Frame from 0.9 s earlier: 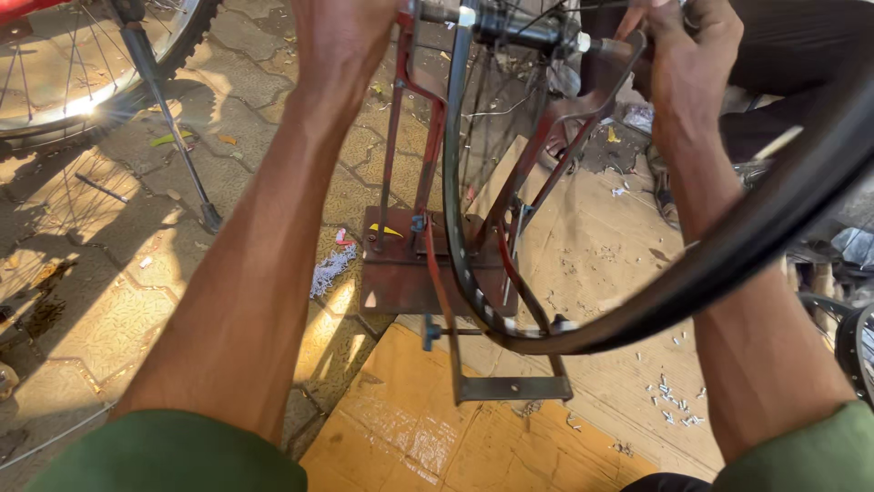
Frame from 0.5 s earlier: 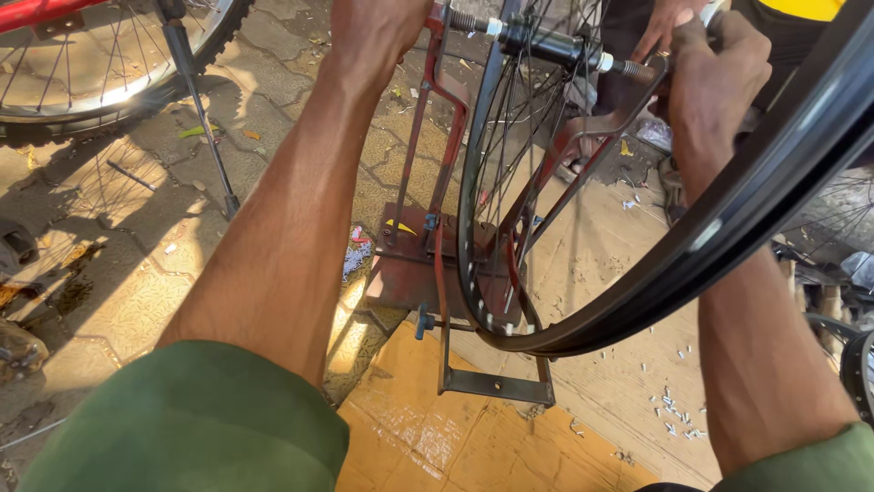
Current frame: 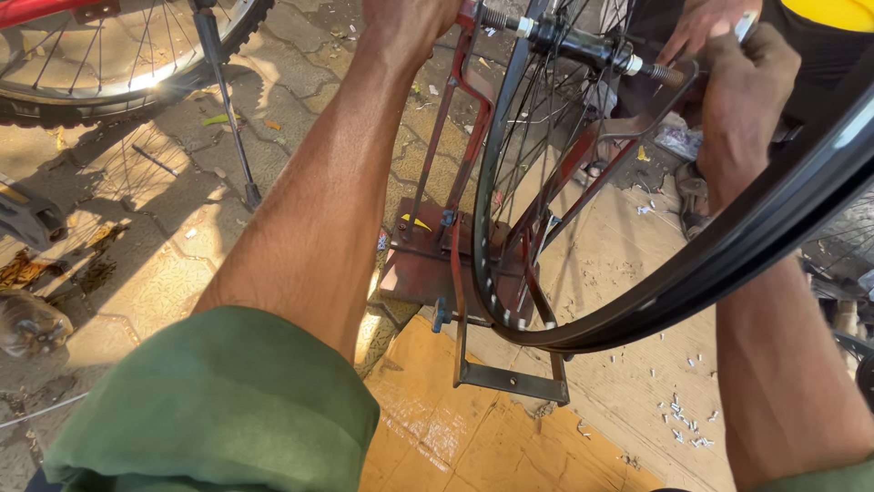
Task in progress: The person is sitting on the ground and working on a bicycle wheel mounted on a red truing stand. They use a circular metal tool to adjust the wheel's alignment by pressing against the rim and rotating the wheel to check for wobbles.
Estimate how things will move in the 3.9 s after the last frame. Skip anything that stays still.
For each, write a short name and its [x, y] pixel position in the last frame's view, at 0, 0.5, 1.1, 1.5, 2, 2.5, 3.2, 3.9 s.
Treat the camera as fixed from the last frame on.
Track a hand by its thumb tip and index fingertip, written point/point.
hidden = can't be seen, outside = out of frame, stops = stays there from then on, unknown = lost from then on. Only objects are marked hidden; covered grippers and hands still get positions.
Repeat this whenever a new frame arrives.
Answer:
black spoked bicycle wheel: [579, 45] [586, 43] [585, 43] [585, 40] [584, 55] [582, 62] [580, 50] [574, 82]
left hand: [436, 34]/[443, 57] [438, 49]/[444, 68] [458, 56]/[463, 69] [473, 60]/[476, 70] [509, 61]/[518, 64] [580, 232]/[601, 223] [446, 285]/[431, 299] [702, 352]/[628, 274]
right hand: [724, 21]/[712, 28] [730, 33]/[712, 42] [732, 30]/[713, 41] [719, 39]/[706, 51] [717, 54]/[703, 62] [715, 47]/[694, 63] [715, 39]/[698, 51] [712, 43]/[690, 64]

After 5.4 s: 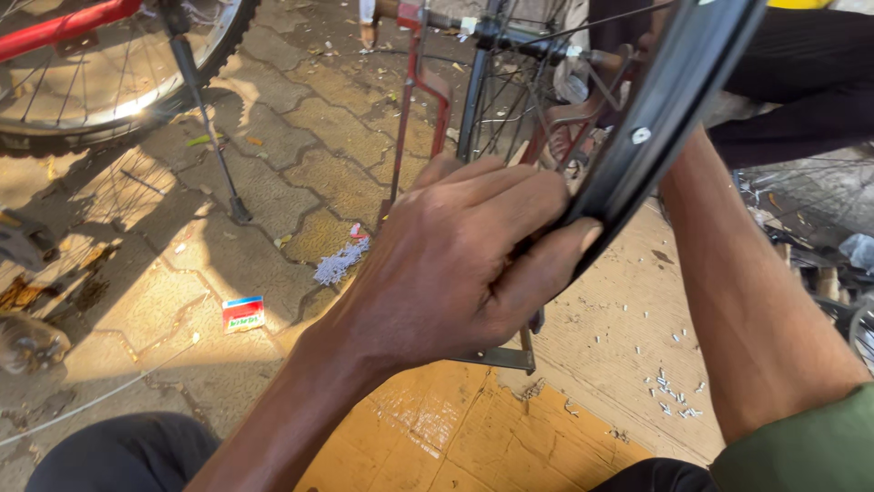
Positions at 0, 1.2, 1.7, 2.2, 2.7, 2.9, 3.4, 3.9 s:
black spoked bicycle wheel: [522, 40] [540, 44] [535, 47] [537, 46] [528, 44] [534, 42] [532, 52] [532, 44]
circular metal spoke wrench: hidden [562, 272] [567, 248] [578, 31] [635, 17] [635, 17] [612, 37] [601, 24]
left hand: [595, 230]/[558, 234] [468, 317]/[460, 301] [471, 315]/[462, 304] [504, 300]/[504, 228] [501, 306]/[523, 223] [499, 312]/[526, 229] [506, 314]/[527, 233] [534, 279]/[531, 191]
right hand: [708, 6]/[689, 15] [545, 294]/[603, 250] [537, 274]/[573, 218] [613, 71]/[589, 24] [634, 56]/outside [630, 41]/[690, 3] [616, 62]/[652, 82] [645, 44]/[611, 36]

